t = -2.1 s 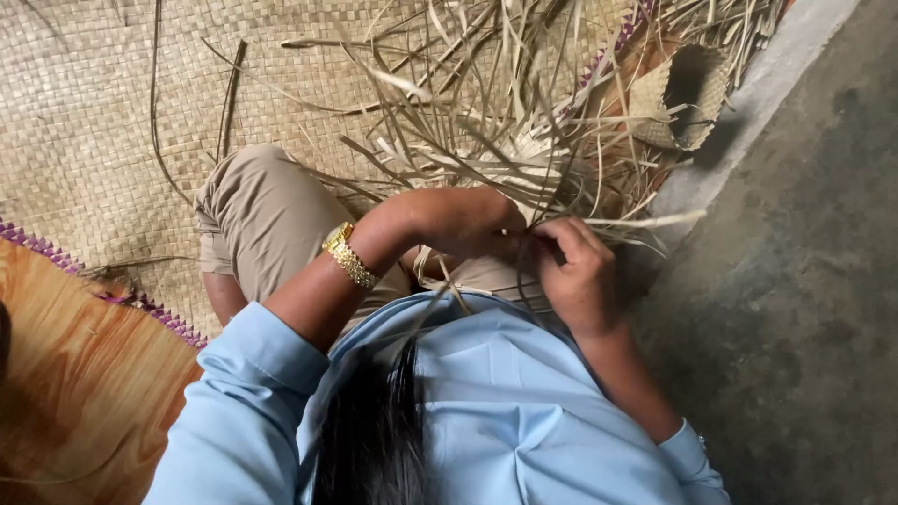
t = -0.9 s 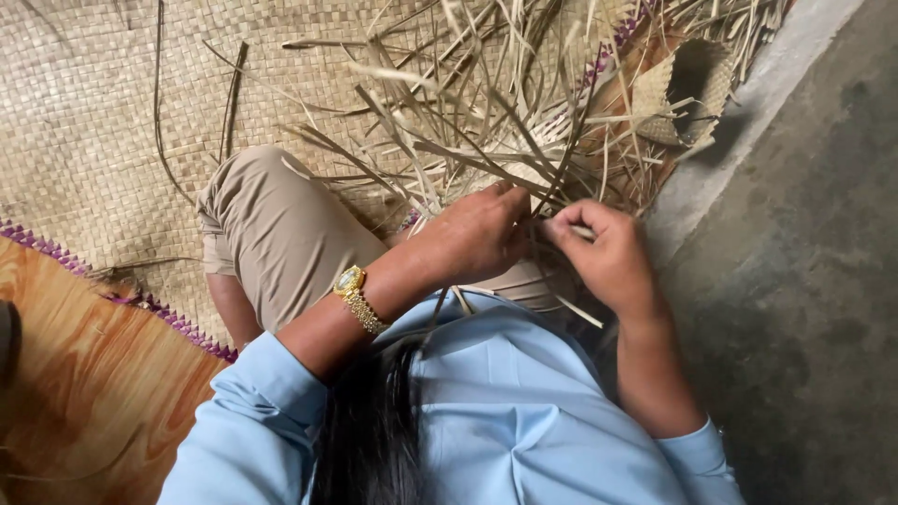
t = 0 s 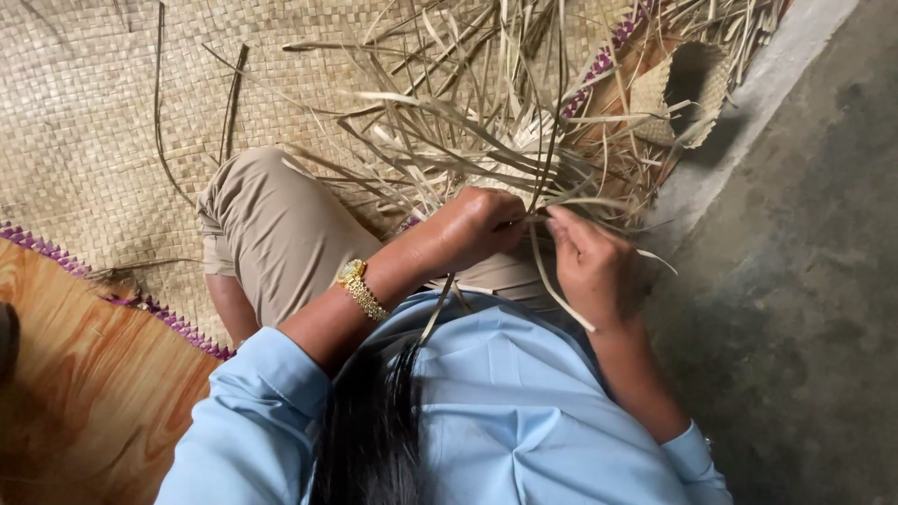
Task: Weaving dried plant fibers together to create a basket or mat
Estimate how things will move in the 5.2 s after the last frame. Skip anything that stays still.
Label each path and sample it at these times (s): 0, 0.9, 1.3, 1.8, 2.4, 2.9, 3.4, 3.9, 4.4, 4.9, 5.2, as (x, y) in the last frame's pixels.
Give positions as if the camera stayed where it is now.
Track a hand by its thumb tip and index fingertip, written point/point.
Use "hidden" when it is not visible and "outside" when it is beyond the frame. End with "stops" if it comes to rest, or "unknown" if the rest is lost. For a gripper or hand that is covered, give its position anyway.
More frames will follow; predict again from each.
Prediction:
left hand: (519, 233)/(508, 233) (528, 244)/(519, 248) (499, 250)/(498, 270) (518, 255)/(515, 250) (521, 241)/(512, 242) (522, 236)/(516, 243) (523, 238)/(513, 239) (529, 229)/(515, 228) (518, 230)/(520, 226) (529, 213)/(533, 207) (516, 202)/(522, 211)
right hand: (553, 225)/(549, 210) (544, 227)/(541, 218) (530, 239)/(537, 237) (533, 240)/(532, 234) (541, 244)/(539, 231) (564, 222)/(560, 216) (538, 223)/(552, 196) (540, 244)/(547, 247) (549, 241)/(548, 232) (617, 192)/(608, 197) (560, 182)/(558, 178)

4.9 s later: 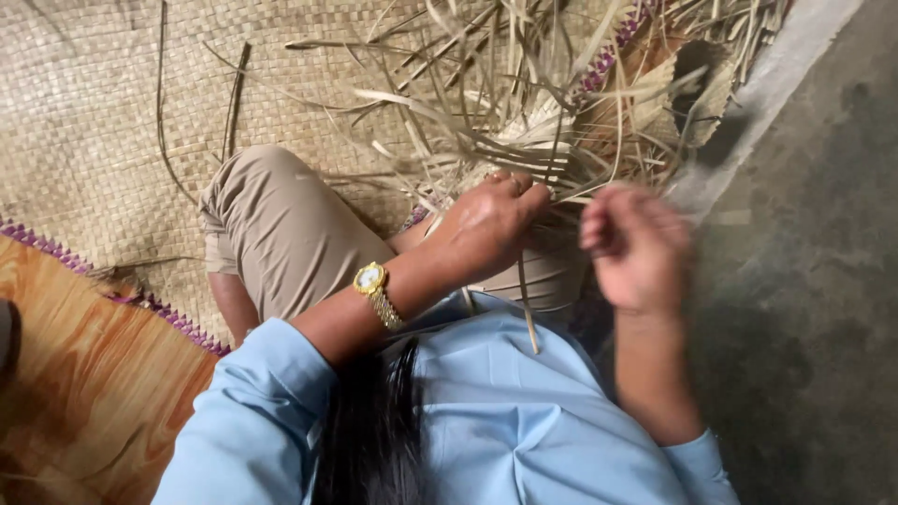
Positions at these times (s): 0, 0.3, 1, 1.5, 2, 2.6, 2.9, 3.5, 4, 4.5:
left hand: (532, 212)/(536, 206) (518, 200)/(525, 210) (524, 221)/(532, 216) (526, 219)/(527, 211) (526, 212)/(524, 208) (525, 219)/(526, 212) (527, 219)/(520, 220) (534, 211)/(535, 210) (525, 211)/(526, 207) (511, 226)/(516, 227)
right hand: (621, 191)/(612, 195) (563, 180)/(561, 176) (550, 164)/(562, 170) (524, 259)/(525, 252) (540, 239)/(538, 235) (570, 212)/(574, 205) (563, 205)/(567, 205) (550, 233)/(544, 235) (509, 272)/(498, 262) (491, 282)/(499, 295)

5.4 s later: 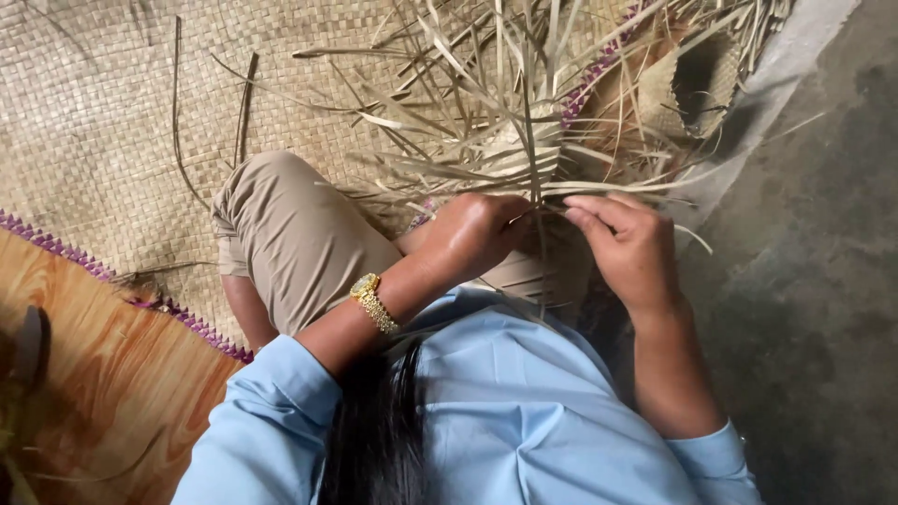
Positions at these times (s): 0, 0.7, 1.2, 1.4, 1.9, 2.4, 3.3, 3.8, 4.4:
left hand: (530, 222)/(517, 224) (529, 239)/(517, 238) (525, 237)/(511, 239) (528, 232)/(512, 235) (519, 232)/(512, 228) (503, 242)/(509, 243) (512, 230)/(501, 230) (512, 228)/(510, 220) (511, 219)/(516, 212)
right hand: (566, 214)/(565, 204) (543, 224)/(546, 212) (554, 217)/(551, 210) (537, 209)/(540, 202) (534, 213)/(536, 212) (526, 220)/(530, 221) (535, 223)/(536, 216) (531, 210)/(527, 211) (533, 204)/(526, 200)

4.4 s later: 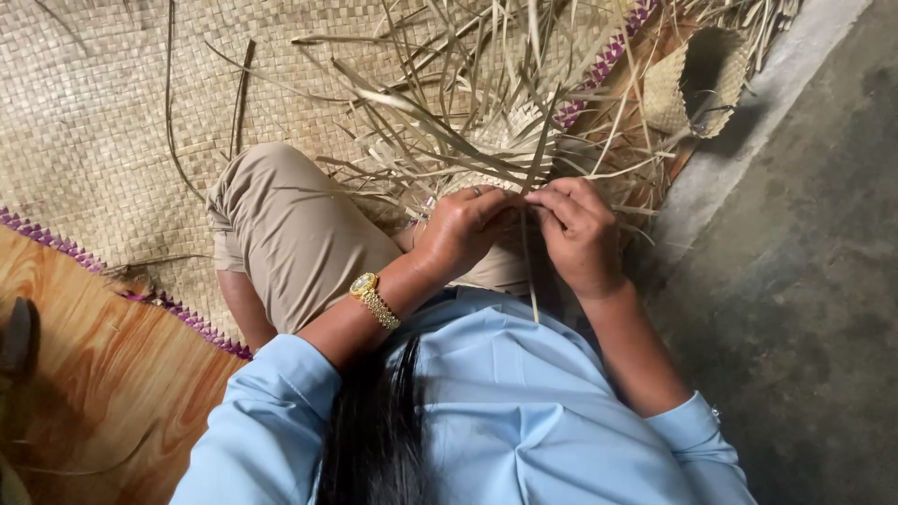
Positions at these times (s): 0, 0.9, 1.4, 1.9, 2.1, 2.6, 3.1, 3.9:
right hand: (535, 202)/(528, 197) (539, 195)/(536, 195) (530, 228)/(530, 228) (536, 229)/(537, 223) (516, 232)/(512, 230) (551, 198)/(547, 205) (526, 191)/(535, 190) (555, 226)/(556, 228)

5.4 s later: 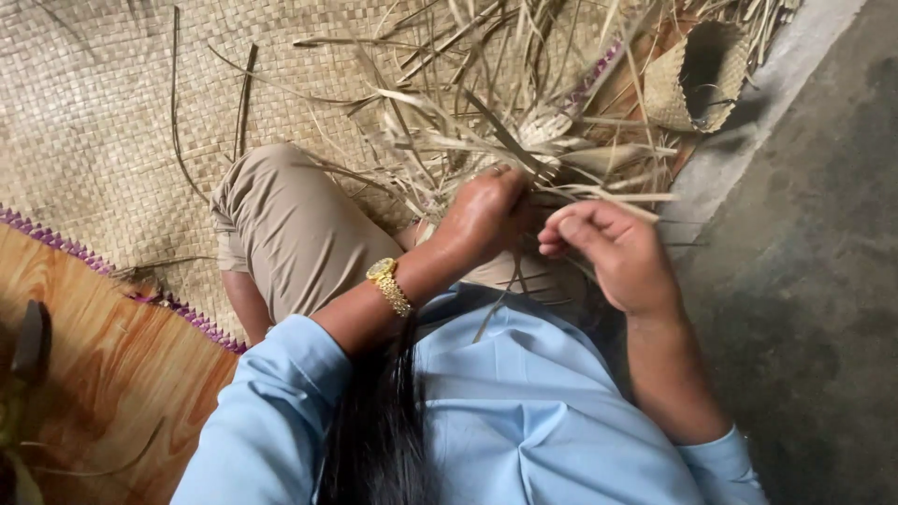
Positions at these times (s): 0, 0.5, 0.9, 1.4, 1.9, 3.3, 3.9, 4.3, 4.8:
unfinished woven basket with loose strands: (519, 151) (516, 154) (516, 151) (513, 147) (510, 152) (503, 161) stops
left hand: (529, 208)/(517, 200) (531, 212)/(529, 205) (521, 202)/(520, 202) (509, 206)/(535, 197) (516, 205)/(512, 204) (530, 219)/(509, 228) (518, 226)/(507, 232) stops
right hand: (562, 218)/(553, 219) (550, 190)/(551, 188) (534, 223)/(531, 226) (528, 194)/(515, 183) (483, 259)/(458, 261) (541, 204)/(536, 206) (557, 200)/(563, 204) (545, 223)/(545, 205) (533, 217)/(535, 212)

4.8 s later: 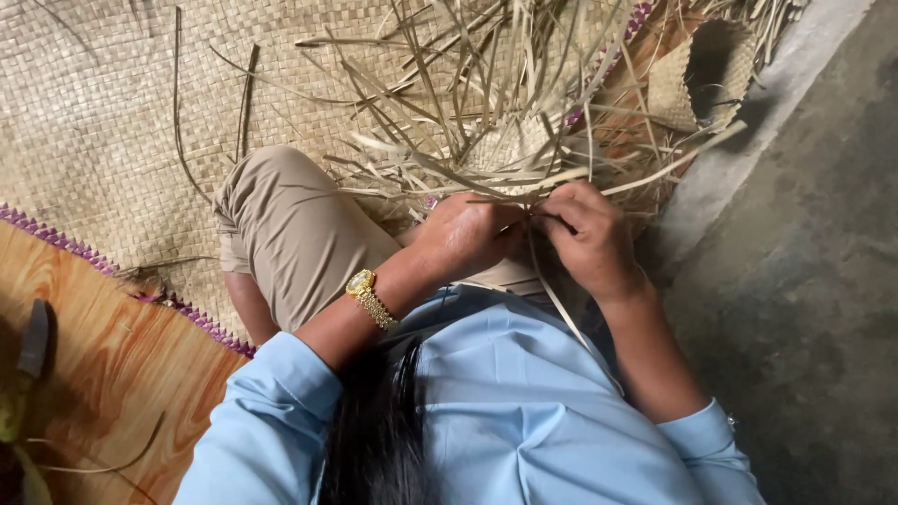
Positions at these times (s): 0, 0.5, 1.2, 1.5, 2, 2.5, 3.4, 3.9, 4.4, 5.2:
left hand: (524, 230)/(505, 231) (516, 232)/(505, 233) (520, 227)/(529, 221) (525, 221)/(535, 221) (523, 218)/(520, 209) (521, 215)/(518, 212) (520, 217)/(525, 217) (518, 210)/(517, 198) (527, 220)/(533, 216) (515, 208)/(524, 209)
right hand: (538, 217)/(541, 213) (533, 221)/(538, 211) (535, 219)/(538, 195) (534, 215)/(535, 202) (541, 222)/(540, 212) (584, 197)/(597, 186) (543, 201)/(545, 195) (515, 234)/(513, 230) (555, 203)/(549, 208) (533, 176)/(532, 169)

